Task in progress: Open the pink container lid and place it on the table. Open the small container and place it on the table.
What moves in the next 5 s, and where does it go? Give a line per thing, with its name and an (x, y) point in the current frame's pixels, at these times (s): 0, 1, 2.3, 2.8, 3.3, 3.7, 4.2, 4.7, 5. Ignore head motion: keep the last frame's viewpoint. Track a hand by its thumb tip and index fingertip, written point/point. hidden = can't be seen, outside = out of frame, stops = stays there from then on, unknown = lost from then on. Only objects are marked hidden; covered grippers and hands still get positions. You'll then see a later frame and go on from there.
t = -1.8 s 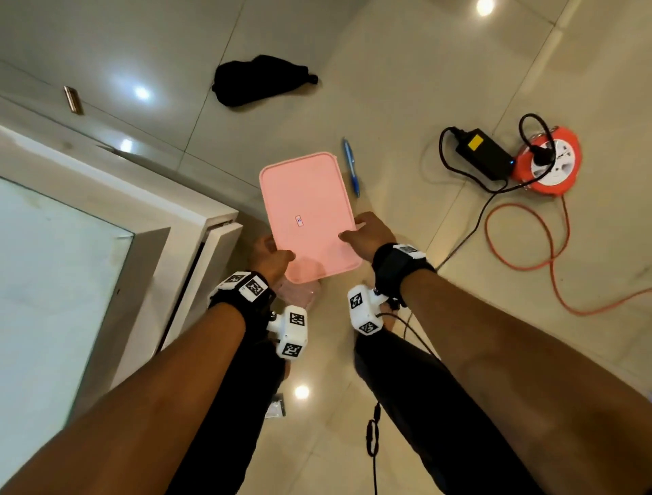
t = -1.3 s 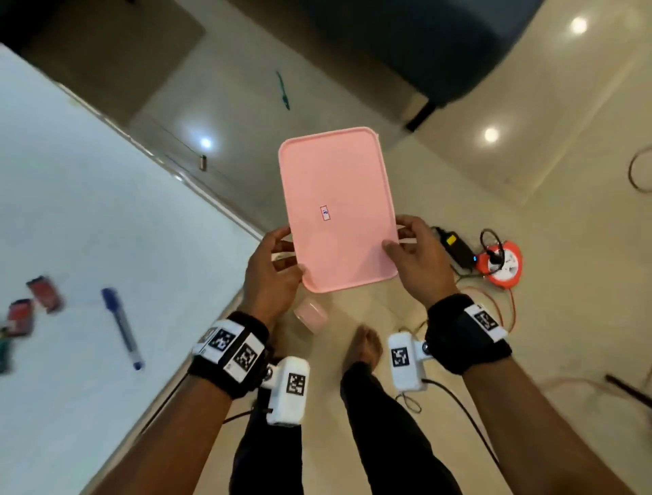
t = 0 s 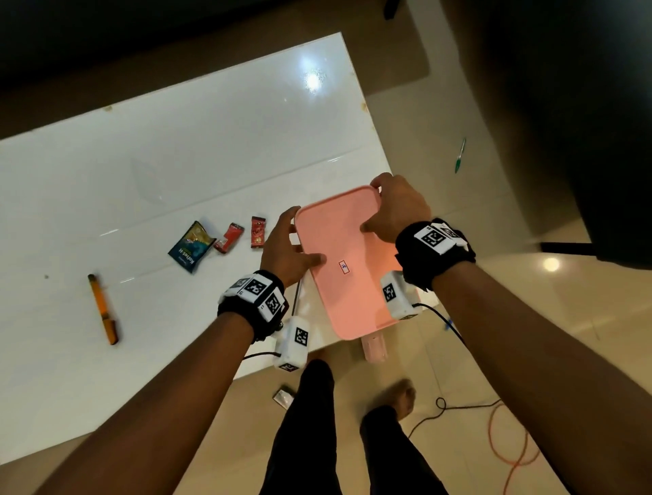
large pink lid: (351, 261) (347, 263) (281, 139) stops
small pink lid: (375, 347) (375, 347) (375, 347) (375, 347) (375, 347) (387, 348) (450, 372) (338, 396) (237, 390)
small clear container: (375, 349) (375, 349) (375, 349) (375, 349) (375, 349) (387, 351) (438, 380) (319, 406) (215, 399)
left hand: (325, 258)/(300, 212) (288, 233)/(285, 208) (276, 190)/(284, 186) (368, 343)/(373, 341) (401, 367)/(378, 346) (397, 348)/(376, 334) (449, 402)/(429, 350) (352, 435)/(322, 372) (247, 426)/(211, 382)
right hand: (363, 228)/(375, 189) (401, 213)/(412, 201) (384, 253)/(389, 251) (429, 318)/(426, 316) (432, 368)/(431, 369) (427, 361)/(427, 363) (456, 384)/(449, 367) (335, 444)/(324, 373) (229, 441)/(222, 368)

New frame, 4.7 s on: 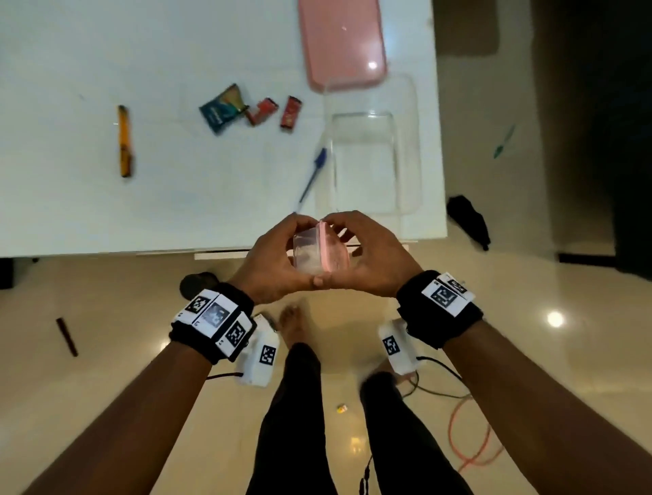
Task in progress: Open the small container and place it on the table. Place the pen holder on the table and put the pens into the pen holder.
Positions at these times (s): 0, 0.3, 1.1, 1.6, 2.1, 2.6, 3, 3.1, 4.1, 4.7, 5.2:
small pink lid: (330, 248) (235, 207) (261, 177) stops
small clear container: (309, 250) (210, 218) (209, 192) (212, 204) stops
black mesh pen holder: (199, 285) (199, 285) (199, 285) (199, 285) (199, 285) (196, 290) (112, 305) (76, 297) (141, 187) stops
orange pen: (124, 141) (124, 141) (124, 141) (124, 141) (124, 141) (124, 141) (124, 141) (124, 141) (124, 141) (131, 139) (87, 111)
clear pen with blue cap: (312, 179) (312, 179) (312, 179) (312, 179) (312, 179) (312, 179) (312, 179) (312, 179) (312, 179) (315, 177) (288, 147)
left hand: (333, 282)/(320, 226) (234, 246)/(211, 204) (226, 215)/(182, 199) (204, 292)/(196, 288) (177, 358)/(176, 358) (159, 337)/(161, 337) (84, 303)/(105, 308) (57, 295)/(77, 293) (126, 220)/(116, 175) (143, 160)/(130, 164) (94, 137)/(85, 138)
right hand: (314, 281)/(323, 223) (214, 242)/(227, 183) (261, 209)/(267, 194) (252, 279)/(253, 272) (223, 348)/(223, 328) (192, 307)/(185, 284) (94, 333)/(106, 290) (52, 330)/(78, 284) (206, 166)/(211, 146) (285, 205)/(303, 209) (271, 174)/(278, 178)

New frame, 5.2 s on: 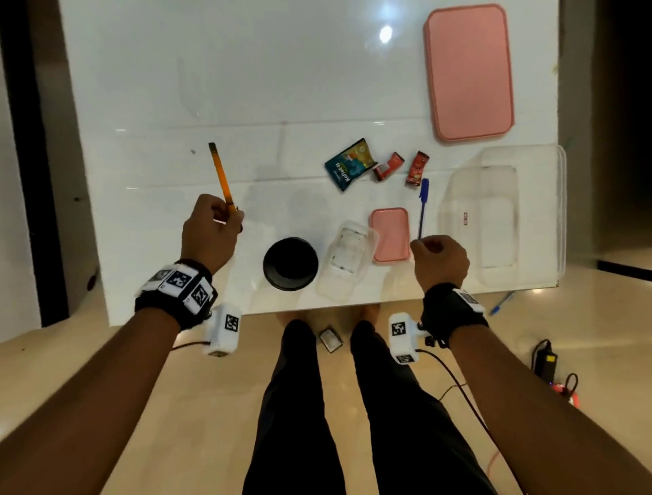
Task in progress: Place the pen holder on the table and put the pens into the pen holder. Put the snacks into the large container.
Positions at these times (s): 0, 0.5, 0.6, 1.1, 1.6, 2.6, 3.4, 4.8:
orange pen: (222, 179) (245, 287) (247, 288) (271, 261) (295, 249) stops
clear pen with blue cap: (422, 208) (314, 220) (311, 226) (320, 246) (313, 248) stops
teal snack packet: (349, 163) (349, 163) (349, 163) (349, 163) (349, 163) (355, 168) (478, 224) (492, 253)
red candy packet: (388, 165) (388, 165) (388, 165) (388, 165) (388, 165) (396, 167) (485, 253) (471, 252)
red candy packet: (417, 168) (417, 168) (417, 168) (417, 168) (417, 168) hidden (502, 245) (470, 245)
left hand: (240, 212)/(228, 212) (225, 299)/(226, 289) (234, 297)/(235, 287) (269, 268)/(267, 250) (275, 215)/(278, 201) (348, 164)/(359, 146) (482, 217)/(479, 209) (490, 250)/(491, 236)
right hand: (416, 242)/(419, 244) (301, 265)/(311, 196) (294, 258)/(284, 216) (310, 253)/(302, 242) (391, 182)/(399, 173) (399, 168)/(394, 162) (504, 249)/(496, 240) (527, 249)/(517, 239)

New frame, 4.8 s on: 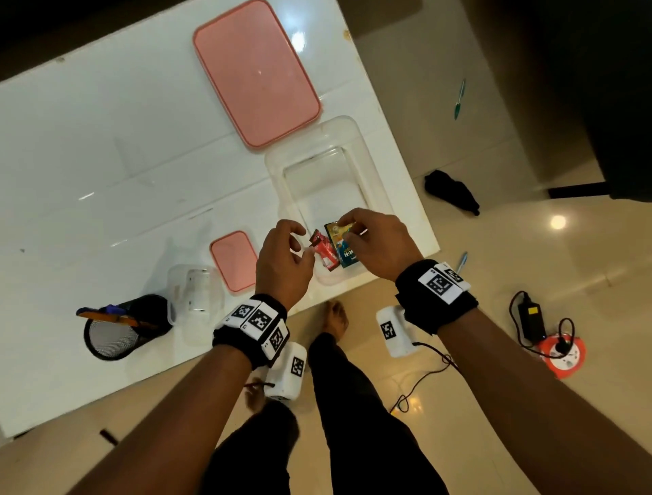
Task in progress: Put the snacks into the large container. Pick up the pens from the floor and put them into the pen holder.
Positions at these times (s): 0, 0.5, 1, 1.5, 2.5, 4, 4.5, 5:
light blue pen: (461, 262) (461, 262) (461, 262) (461, 262) (500, 216) (426, 88) (467, 70) (517, 93)
green pen: (459, 99) (459, 99) (459, 99) (459, 99) (459, 99) (438, 92) (474, 70) (523, 93)
left hand: (314, 247)/(306, 234) (311, 251)/(307, 243) (430, 357)/(435, 352) (502, 298)/(502, 296) (498, 226)/(494, 213) (431, 92)/(436, 92) (474, 70)/(481, 68) (513, 110)/(529, 97)
right hand: (350, 233)/(340, 225) (405, 246)/(396, 241) (512, 349)/(511, 347) (504, 303)/(500, 302) (500, 220)/(504, 210) (443, 104)/(441, 105) (486, 83)/(480, 85) (524, 83)/(508, 65)

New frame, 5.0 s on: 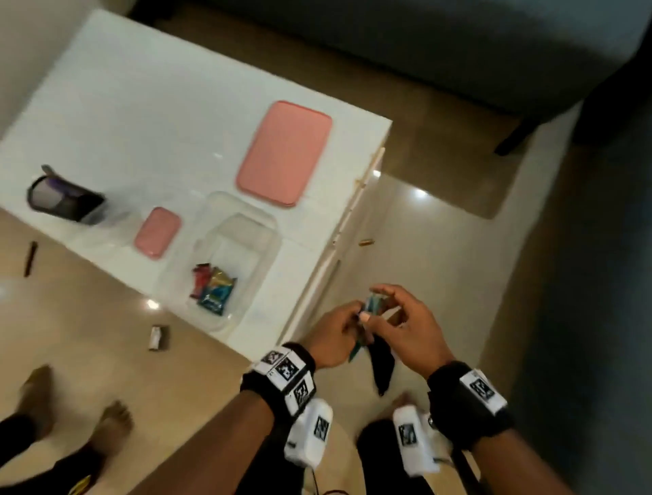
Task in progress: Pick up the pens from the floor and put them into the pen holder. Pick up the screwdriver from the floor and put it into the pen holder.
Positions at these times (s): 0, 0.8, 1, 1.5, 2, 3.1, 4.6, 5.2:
light blue pen: (367, 318) (56, 250) (25, 184) (41, 193) stops
green pen: (369, 322) (10, 248) outside (6, 194) outside stops
solid black pen: (31, 258) (31, 258) (31, 258) (31, 258) (31, 258) (31, 258) (24, 157) (59, 139)
clear pen with black cap: hidden hidden hidden hidden (58, 182) (58, 182) (40, 168) (71, 145)
left hand: (358, 326)/(372, 329) (36, 266)/(34, 246) (67, 257)/(59, 242) (99, 256)/(78, 224) (26, 242)/(52, 250) outside/(1, 235) (19, 152)/(20, 151) (50, 137)/(57, 128)
right hand: (365, 315)/(371, 294) (22, 245)/(24, 241) outside (10, 169)/(13, 172) outside outside (15, 167)/(24, 172) (100, 139)/(105, 136)

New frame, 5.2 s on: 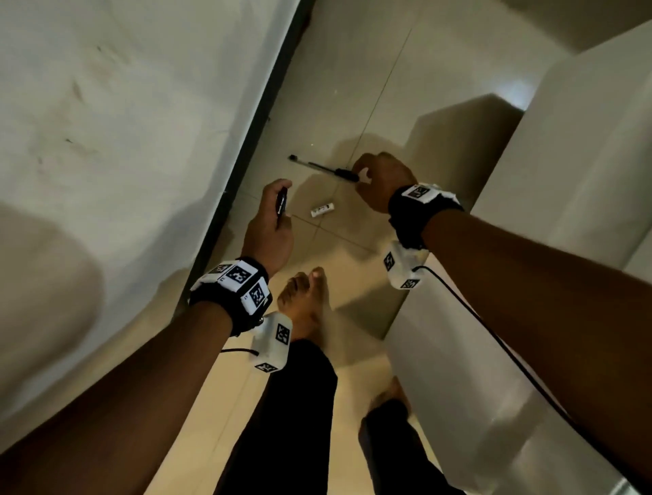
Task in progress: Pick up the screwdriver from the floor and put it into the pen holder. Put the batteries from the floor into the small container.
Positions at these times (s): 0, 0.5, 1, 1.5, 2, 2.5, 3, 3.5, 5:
solid black pen: (280, 204) (295, 211) (385, 244) outside outside outside outside outside hidden
clear pen with black cap: (283, 202) (297, 209) (379, 231) outside outside outside outside outside hidden
clear pen with black cap: (324, 168) (331, 165) (430, 255) outside outside outside outside outside hidden
left hand: (283, 215)/(289, 183) (309, 219)/(304, 197) (423, 311)/(426, 259) outside outside outside outside outside (323, 228)/(341, 209)
right hand: (359, 186)/(355, 171) (352, 184)/(358, 182) (422, 264)/(421, 263) unknown

